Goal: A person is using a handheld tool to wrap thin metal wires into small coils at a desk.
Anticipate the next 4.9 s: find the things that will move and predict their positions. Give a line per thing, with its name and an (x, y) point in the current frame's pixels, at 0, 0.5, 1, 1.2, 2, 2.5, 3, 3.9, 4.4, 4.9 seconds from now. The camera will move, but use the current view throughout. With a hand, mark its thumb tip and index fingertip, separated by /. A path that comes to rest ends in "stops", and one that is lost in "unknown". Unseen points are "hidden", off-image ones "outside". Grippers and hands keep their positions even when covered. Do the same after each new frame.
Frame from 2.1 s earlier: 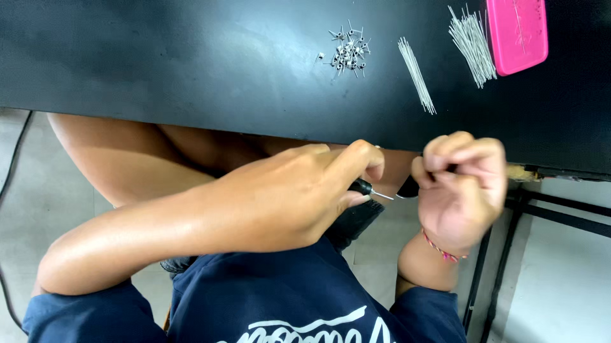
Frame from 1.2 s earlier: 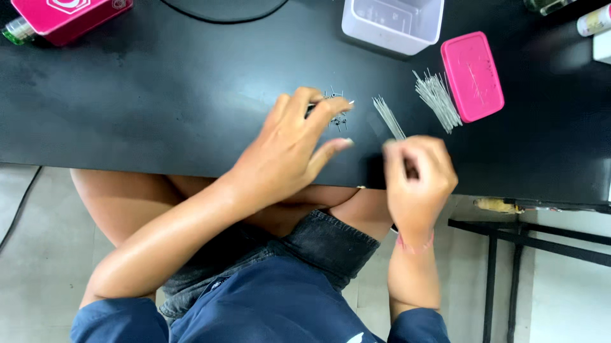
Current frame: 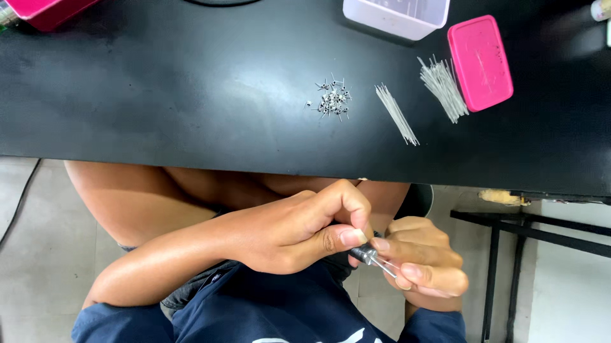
black coiling tool with metal rod: (366, 253) (366, 249) (363, 213) (358, 214) (352, 216) (328, 195) (329, 195) (329, 196) (333, 199) (333, 202)
black winding cap: hidden (402, 248) (412, 224) (403, 221) (383, 226) (382, 222) (382, 222) (384, 231) (386, 236) (380, 242)
thin metal wire: (388, 263) (381, 256) (389, 182) (383, 182) (370, 228) (362, 255) (371, 243) (388, 221) hidden hidden
left hand: (356, 234)/(354, 231) (361, 249)/(389, 255) (365, 223)/(378, 207) (363, 222)/(372, 208) (361, 213)/(364, 209) (353, 196)/(359, 203) (351, 198)/(356, 206) (351, 196)/(353, 208) (354, 202)/(349, 221) (360, 200)/(355, 212)
right hand: (395, 272)/(409, 269) (381, 250)/(401, 257) (411, 233)/(426, 218) (406, 235)/(414, 223) (391, 211)/(390, 218) (383, 239)/(392, 216) (373, 231)/(404, 211) (382, 250)/(384, 193) (406, 220)/(401, 184) (388, 242)/(377, 189)

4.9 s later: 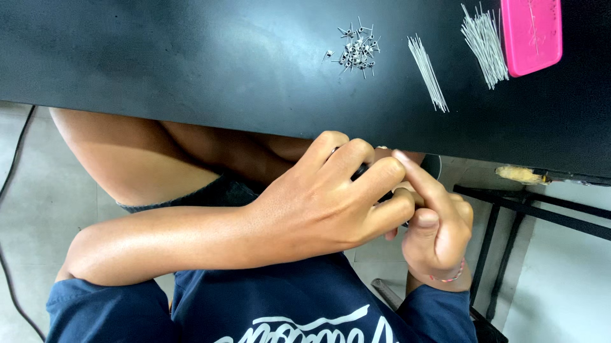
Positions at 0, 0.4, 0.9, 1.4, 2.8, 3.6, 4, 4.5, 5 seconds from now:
black coiling tool with metal rod: (360, 171) (359, 171) (357, 171) (368, 182) hidden hidden (360, 61) (396, 102) (391, 228)
black winding cap: (408, 219) (399, 200) (413, 215) (408, 208) (429, 210) (449, 108) (459, 107) hidden hidden
thin metal wire: hidden hidden hidden hidden hidden hidden hidden (409, 155) (412, 232)
left hand: (394, 171)/(385, 184) (367, 161)/(362, 184) (386, 172)/(377, 190) (369, 161)/(370, 185) (408, 221)/(427, 190) (350, 88)/(320, 42) (366, 91)/(368, 56) (389, 134)/(394, 132) (377, 207)/(375, 198)
right hand: (420, 221)/(406, 158) (387, 207)/(407, 206) (419, 219)/(417, 173) (404, 223)/(409, 171) (426, 210)/(434, 154) (442, 78)/(440, 88) (450, 74)/(447, 86) (434, 175)/(428, 168) (441, 239)/(432, 224)

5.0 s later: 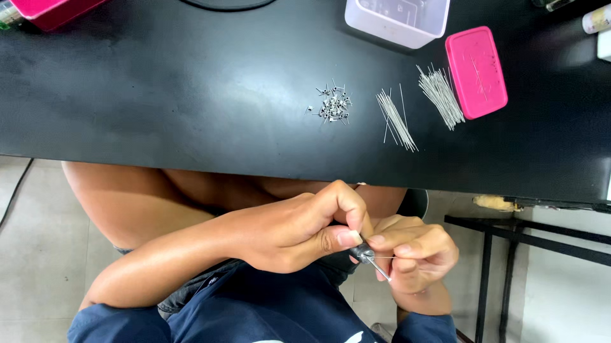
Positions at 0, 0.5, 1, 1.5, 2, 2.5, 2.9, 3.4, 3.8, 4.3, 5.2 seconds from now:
black coiling tool with metal rod: (363, 252) (363, 251) (358, 207) (358, 220) (352, 218) (340, 201) (339, 201) (337, 202) (338, 206) stops
black winding cap: hidden hidden (402, 187) (399, 229) (394, 230) (393, 227) (385, 229) (387, 233) (392, 238) (381, 236) (389, 244)
thin metal wire: (385, 257) (380, 257) (383, 186) (383, 191) (384, 187) (366, 257) (371, 240) hidden hidden hidden hidden
left hand: (349, 235)/(350, 228) (356, 250)/(360, 241) (357, 223)/(380, 207) (362, 228)/(375, 217) (363, 222)/(378, 215) (365, 202)/(358, 212) (347, 194)/(354, 212) (356, 207)/(349, 225) (359, 205)/(358, 218) (349, 203)/(352, 215) (355, 206)/(353, 222)
right hand: (409, 262)/(400, 249) (395, 263)/(395, 254) (415, 194)/(417, 193) (405, 236)/(405, 227) (378, 238)/(396, 217) (405, 228)/(362, 207) (379, 241)/(394, 221) (404, 214)/(389, 184) (381, 240)/(387, 203) (368, 245)/(392, 241) (398, 256)/(383, 194)

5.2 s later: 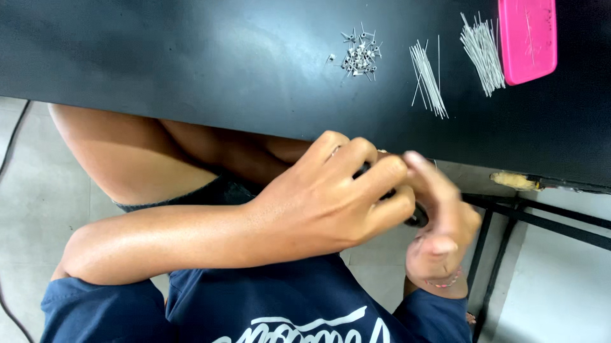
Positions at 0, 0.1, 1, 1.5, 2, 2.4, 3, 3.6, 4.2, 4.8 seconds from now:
black coiling tool with metal rod: (362, 171) (357, 165) (364, 173) (356, 158) (367, 170) (363, 178) (351, 161) (343, 72) (366, 62) (398, 156)
black winding cap: (417, 216) (412, 207) (411, 205) (410, 204) (420, 217) (424, 206) (472, 144) (453, 102) (457, 110) (430, 190)
left hand: (387, 171)/(381, 190) (375, 166)/(377, 185) (393, 172)/(389, 188) (380, 158)/(383, 172) (394, 167)/(386, 188) (426, 213)/(437, 207) (356, 182)/(354, 155) (361, 85)/(333, 59) (375, 88)/(370, 62) (383, 150)/(385, 143)
right hand: (432, 232)/(412, 160) (409, 229)/(424, 176) (417, 221)/(414, 163) (396, 211)/(419, 195) (434, 212)/(421, 175) (463, 186)/(406, 143) (461, 143)/(466, 128) (452, 81)/(451, 90) (452, 78)/(447, 89) (462, 179)/(461, 178)

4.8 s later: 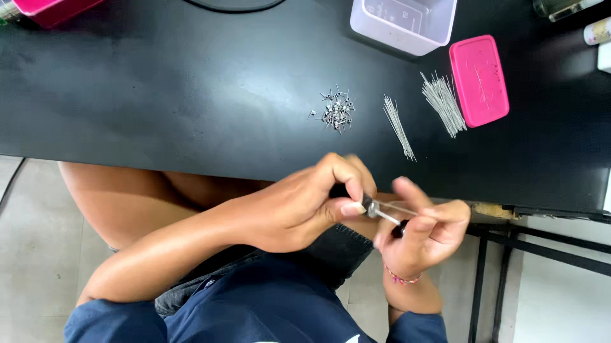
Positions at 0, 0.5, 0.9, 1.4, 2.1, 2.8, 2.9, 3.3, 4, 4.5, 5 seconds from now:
black coiling tool with metal rod: (364, 205) (366, 246) (367, 242) (368, 216) (349, 214) (338, 198) (340, 199) (341, 203) (343, 210) stops
black winding cap: (401, 229) (399, 259) (397, 253) (410, 216) (396, 229) (390, 226) (394, 232) (387, 232) (386, 235) (386, 237) (392, 247)
thin metal wire: (398, 209) (387, 253) (382, 256) (394, 184) (388, 184) (369, 257) (371, 257) (378, 256) (391, 254) hidden hidden
left hand: (351, 201)/(354, 194) (353, 230)/(354, 226) (364, 249)/(387, 251) (367, 219)/(384, 207) (373, 228)/(385, 219) (371, 204)/(369, 207) (364, 202)/(363, 212) (364, 207)/(362, 217) (364, 208)/(364, 222) (350, 204)/(353, 220) (359, 207)/(357, 224)
right hand: (425, 219)/(427, 218) (416, 261)/(411, 252) (398, 262)/(405, 257) (419, 218)/(422, 200) (384, 241)/(411, 218) (378, 232)/(396, 222) (380, 239)/(399, 228) (386, 228)/(401, 207) (400, 236)/(382, 193) (376, 243)/(406, 230) (384, 254)/(388, 214)

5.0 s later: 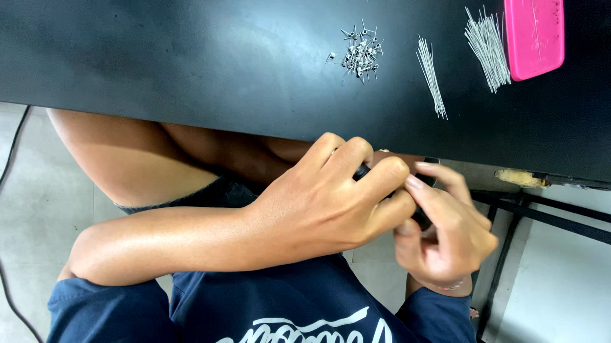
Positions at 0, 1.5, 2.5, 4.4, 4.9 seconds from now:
black coiling tool with metal rod: (362, 171) (367, 179) hidden (322, 52) (338, 73)
black winding cap: (421, 216) (418, 219) hidden hidden (459, 106)
left hand: (387, 168)/(382, 188) (384, 172)/(380, 196) (406, 180)/(426, 184) (348, 64)/(319, 41) (346, 83)/(342, 70)
right hand: (411, 224)/(417, 177) (445, 232)/(410, 159) (439, 202)/(417, 147) (301, 300)/(298, 322) (445, 83)/(454, 83)

